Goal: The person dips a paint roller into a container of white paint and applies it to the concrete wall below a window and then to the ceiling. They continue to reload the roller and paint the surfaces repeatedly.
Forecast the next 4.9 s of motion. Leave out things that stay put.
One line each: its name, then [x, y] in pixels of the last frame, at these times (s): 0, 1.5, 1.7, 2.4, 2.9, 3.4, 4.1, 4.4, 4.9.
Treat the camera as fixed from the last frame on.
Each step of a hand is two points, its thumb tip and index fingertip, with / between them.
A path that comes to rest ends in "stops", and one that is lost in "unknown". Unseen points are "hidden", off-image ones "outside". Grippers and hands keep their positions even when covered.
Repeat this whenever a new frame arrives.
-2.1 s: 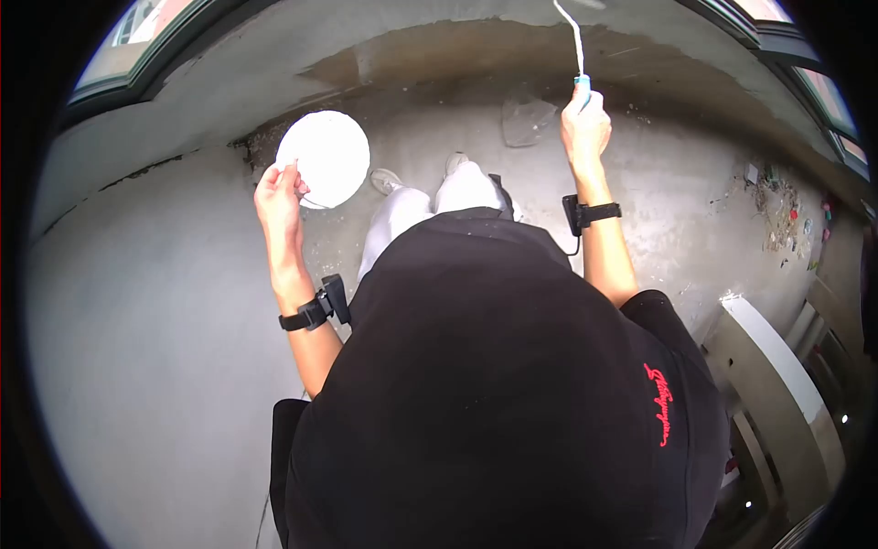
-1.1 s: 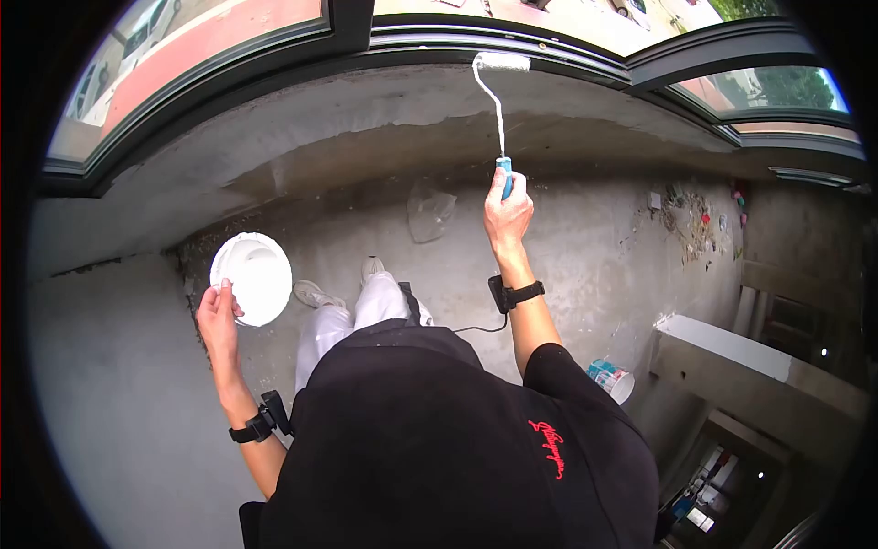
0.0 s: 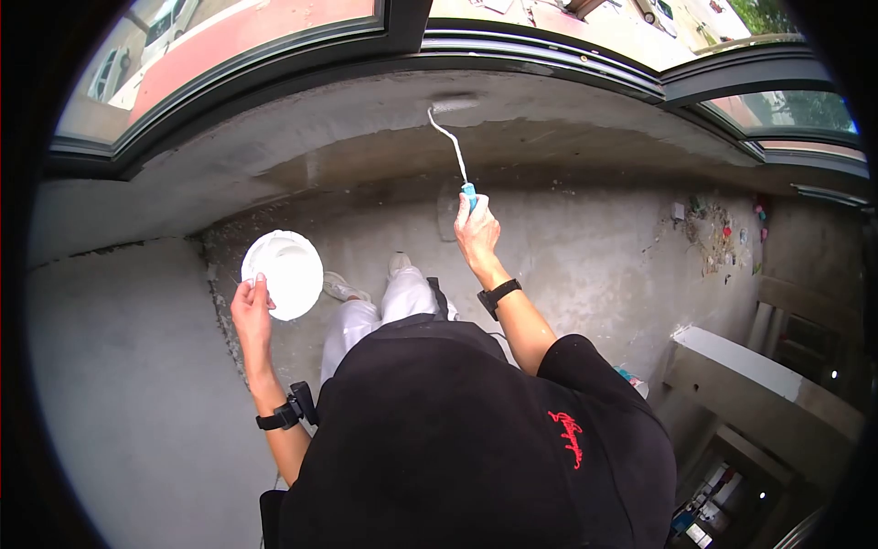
small paint roller with blue handle: [457, 144] [451, 142] [441, 145] [465, 122] [451, 150] [463, 138] [464, 155] stops
small white paint pail: [283, 274] [285, 275] [284, 276] [284, 276] [289, 279] [294, 277] [317, 279] [320, 284] [318, 258]
left hand: [261, 276]/[266, 287] [264, 277]/[269, 287] [264, 276]/[269, 287] [263, 277]/[268, 288] [268, 277]/[272, 287] [273, 278]/[277, 289] [289, 274]/[290, 283] [293, 272]/[292, 280] unknown
right hand: [464, 198]/[474, 202] [460, 179]/[457, 200] [451, 177]/[453, 196] [467, 172]/[468, 190] [457, 175]/[462, 192] [466, 179]/[468, 200] [465, 179]/[462, 197] [472, 190]/[462, 210] unknown

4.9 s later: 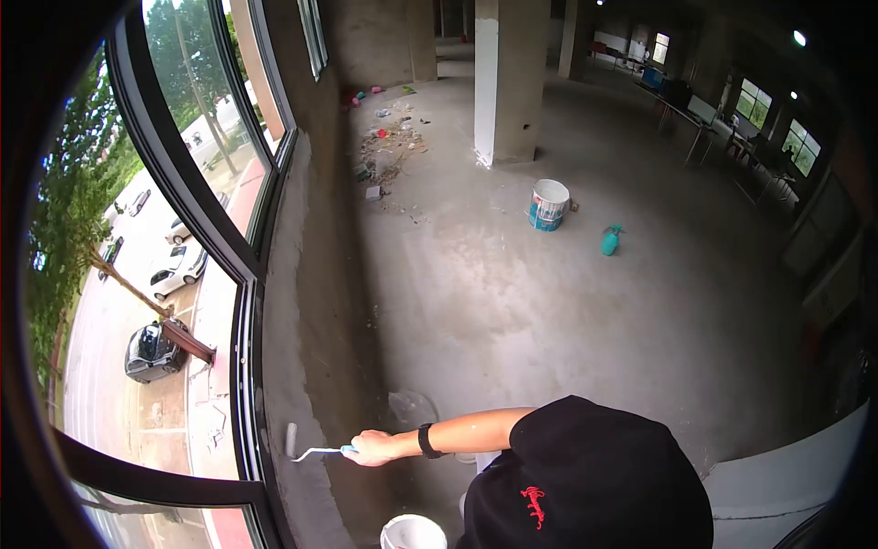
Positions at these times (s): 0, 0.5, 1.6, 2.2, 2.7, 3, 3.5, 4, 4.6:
small paint roller with blue handle: [326, 451] [322, 459] [341, 456] [325, 451] [341, 458] [339, 463] [311, 456] [331, 466] [343, 474]
small white paint pail: [416, 542] [400, 542] outside outside outside outside stops

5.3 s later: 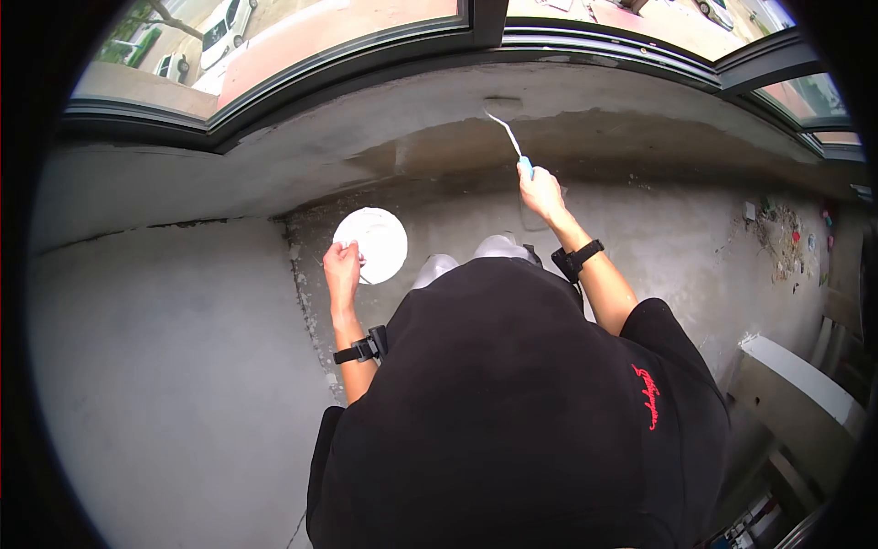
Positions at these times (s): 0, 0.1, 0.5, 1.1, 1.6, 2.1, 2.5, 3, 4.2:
small paint roller with blue handle: [509, 132] [502, 136] [470, 142] [440, 123] [399, 195] [353, 250] [347, 247] [350, 239] [403, 217]
small white paint pail: [370, 244] [367, 246] [356, 252] [364, 250] [348, 253] [315, 255] [312, 252] [309, 246] [351, 213]
left hand: [354, 241]/[355, 249] [350, 246]/[351, 253] [334, 259]/[337, 263] [345, 255]/[346, 256] [348, 247]/[349, 256] [308, 249]/[313, 258] [300, 234]/[308, 242] [303, 227]/[310, 234] [330, 191]/[334, 196]
right hand: [521, 164]/[529, 180] [513, 163]/[521, 179] [475, 159]/[487, 173] [458, 152]/[472, 166] [438, 207]/[463, 207] [383, 239]/[406, 229] [367, 236]/[380, 226] [366, 237]/[378, 227] [432, 233]/[453, 234]

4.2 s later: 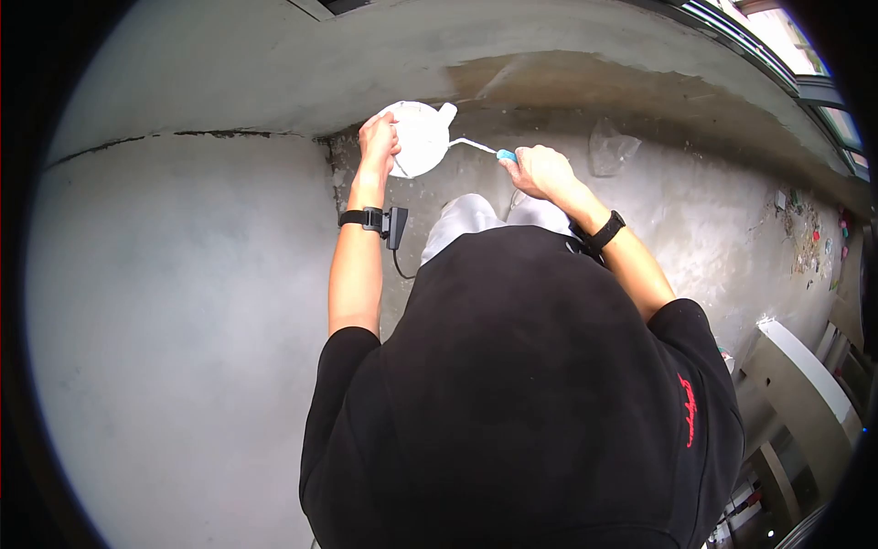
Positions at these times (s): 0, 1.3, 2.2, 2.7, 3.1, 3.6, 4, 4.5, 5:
small paint roller with blue handle: [473, 144] [495, 90] [482, 92] [484, 88] [477, 85] [469, 103] [492, 76] [472, 86] [479, 75]
small white paint pail: [413, 139] [416, 179] [419, 202] [412, 201] [414, 203] [412, 208] [409, 207] [417, 205] [417, 208]
left hand: [392, 114]/[395, 120] [417, 188]/[418, 189] [417, 213]/[419, 215] stops
right hand: [506, 161]/[524, 166] [497, 118]/[506, 134] [484, 119]/[493, 134] [488, 117]/[495, 131] [479, 115]/[487, 129] [474, 119]/[484, 133] [493, 107]/[499, 122] [475, 111]/[484, 126] [478, 107]/[484, 121]

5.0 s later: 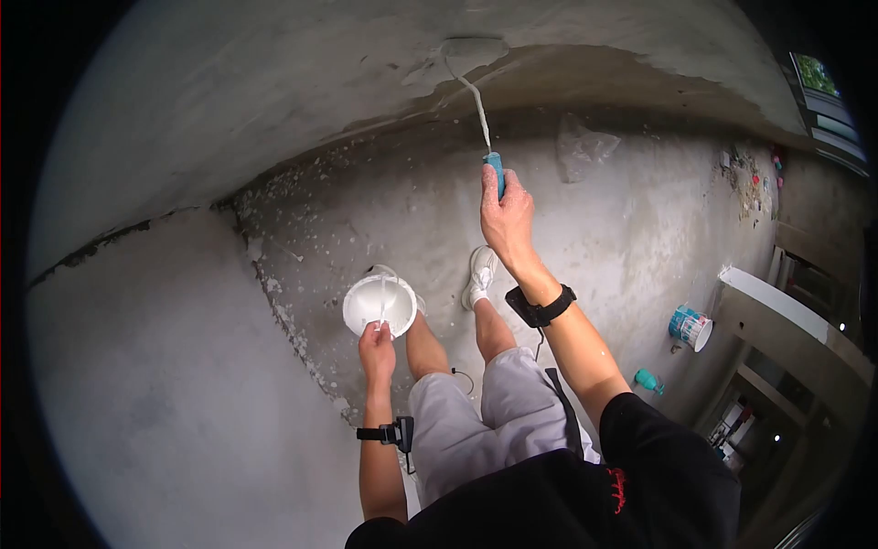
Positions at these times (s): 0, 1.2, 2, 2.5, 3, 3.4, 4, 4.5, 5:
small paint roller with blue handle: [479, 100] [497, 105] [457, 122] [529, 106] [490, 111] [489, 112] [452, 118] [477, 110] [430, 127]
small white paint pail: [380, 306] [369, 305] [376, 303] [379, 300] [385, 305] [378, 306] [380, 301] [368, 305] [356, 312]
left hand: [384, 325]/[384, 325] [374, 322]/[378, 326] [380, 321]/[382, 325] [386, 319]/[390, 322] [389, 322]/[391, 322] [384, 323]/[387, 325] [388, 321]/[389, 322] [379, 322]/[381, 324] [365, 331]/[369, 333]
right hand: [485, 170]/[489, 189] [511, 163]/[511, 185] [466, 144]/[478, 162] [526, 165]/[524, 184] [503, 153]/[513, 172] [502, 148]/[512, 169] [467, 137]/[482, 154] [493, 155]/[500, 178] [440, 148]/[460, 160]

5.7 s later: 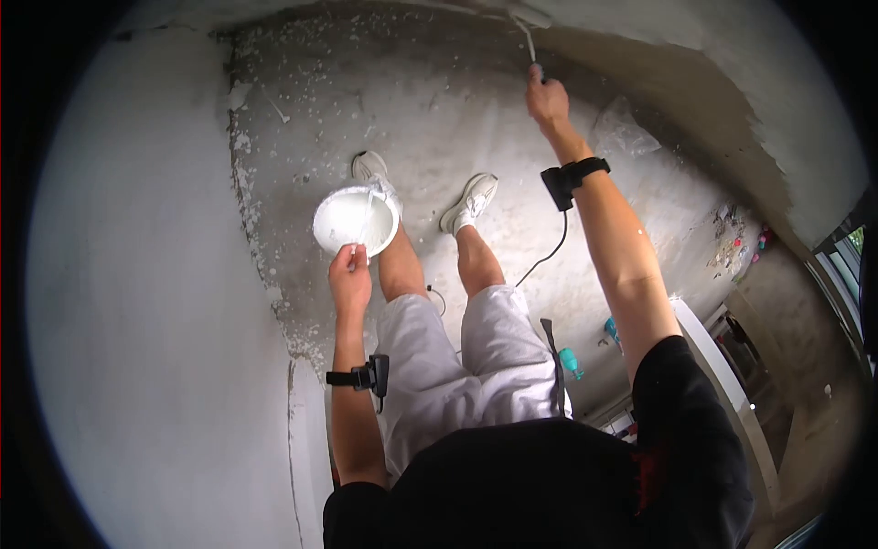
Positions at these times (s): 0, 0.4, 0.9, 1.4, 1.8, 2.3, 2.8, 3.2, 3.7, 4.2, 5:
small paint roller with blue handle: [530, 38] [551, 36] [518, 29] [586, 38] [739, 106] [726, 176] [660, 295] [635, 348] [657, 385] [678, 367] [685, 353]
small white paint pail: [355, 221] [360, 210] [369, 204] [363, 206] [359, 203] [355, 251] [389, 284] [377, 254] [377, 256] [413, 263] [482, 324]
left hand: [362, 248]/[362, 250] [367, 238]/[368, 243] [372, 237]/[372, 239] [369, 235]/[370, 237] [352, 231]/[353, 233] [345, 274]/[343, 274] [369, 298]/[363, 298] [360, 272]/[352, 269] [350, 272]/[344, 268] [378, 287]/[370, 280] [467, 370]/[447, 352]
right hand: [532, 68]/[537, 90] [549, 79]/[541, 104] [524, 57]/[523, 82] [577, 92]/[562, 114] [707, 170]/[683, 174] [706, 240]/[681, 239] [641, 336]/[632, 333] [619, 377]/[611, 380] [641, 411]/[633, 415] [659, 400]/[650, 397] [663, 376]/[651, 379]

